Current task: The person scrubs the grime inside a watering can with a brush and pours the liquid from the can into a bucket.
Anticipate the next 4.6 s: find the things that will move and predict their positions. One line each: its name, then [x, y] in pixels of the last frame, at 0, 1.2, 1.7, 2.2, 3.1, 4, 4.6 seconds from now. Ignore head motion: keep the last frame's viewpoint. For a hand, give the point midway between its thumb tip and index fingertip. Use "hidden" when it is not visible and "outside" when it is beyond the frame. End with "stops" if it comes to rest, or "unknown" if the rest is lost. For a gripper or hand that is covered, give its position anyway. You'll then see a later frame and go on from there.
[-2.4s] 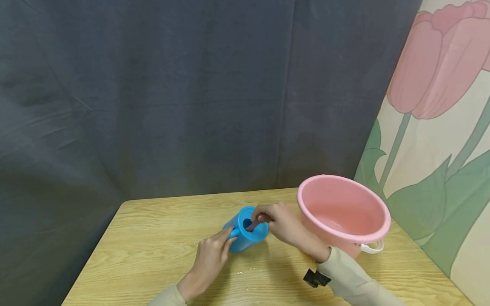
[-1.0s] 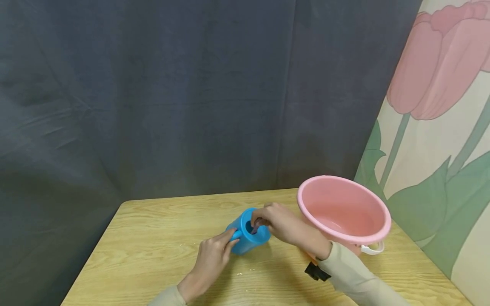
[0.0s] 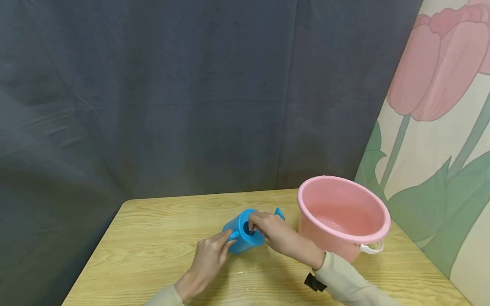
purple scrub brush: [251, 229] [252, 225] [253, 223] [253, 222] [251, 219] stops
right hand: [261, 227] [258, 221] [260, 218] [258, 217] [256, 216] [257, 219] [262, 216]

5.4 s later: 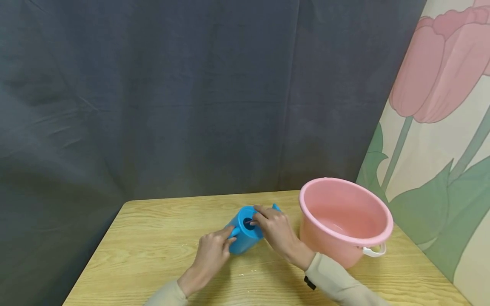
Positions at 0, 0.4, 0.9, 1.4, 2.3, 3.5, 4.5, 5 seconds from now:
right hand: [257, 222] [257, 221] [256, 219] [259, 211] [258, 211] [262, 205] [264, 207] [264, 208]

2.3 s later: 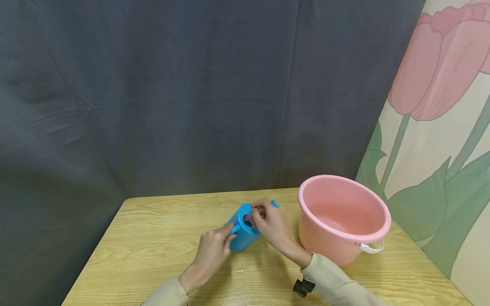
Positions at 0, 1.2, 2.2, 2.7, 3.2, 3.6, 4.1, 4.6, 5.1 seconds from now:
right hand: [257, 208] [261, 202] [263, 204] [263, 205] [263, 215] [269, 205] [266, 212] [265, 219] [269, 213]

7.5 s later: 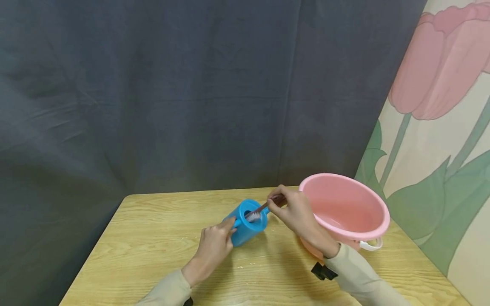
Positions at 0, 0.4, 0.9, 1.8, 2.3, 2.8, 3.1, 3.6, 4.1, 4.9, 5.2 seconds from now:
purple scrub brush: [264, 207] [268, 215] [268, 214] [275, 203] [277, 205] [274, 209] [271, 211] [270, 215] [270, 215] [270, 220] [271, 223]
right hand: [276, 202] [273, 215] [268, 215] [281, 203] [283, 205] [281, 209] [281, 214] [281, 215] [275, 219] [276, 224] [276, 226]

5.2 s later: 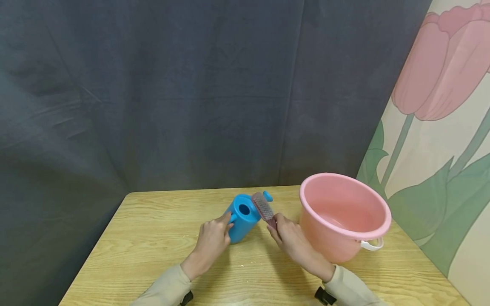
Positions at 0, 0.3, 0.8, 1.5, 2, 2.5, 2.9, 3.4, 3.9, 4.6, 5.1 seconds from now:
purple scrub brush: [272, 222] [274, 223] [278, 225] [279, 239] [279, 242] [280, 243] stops
right hand: [277, 225] [278, 227] [283, 231] [284, 240] [284, 244] [286, 248] [287, 246] [287, 244] [286, 241] [283, 237] [284, 231]

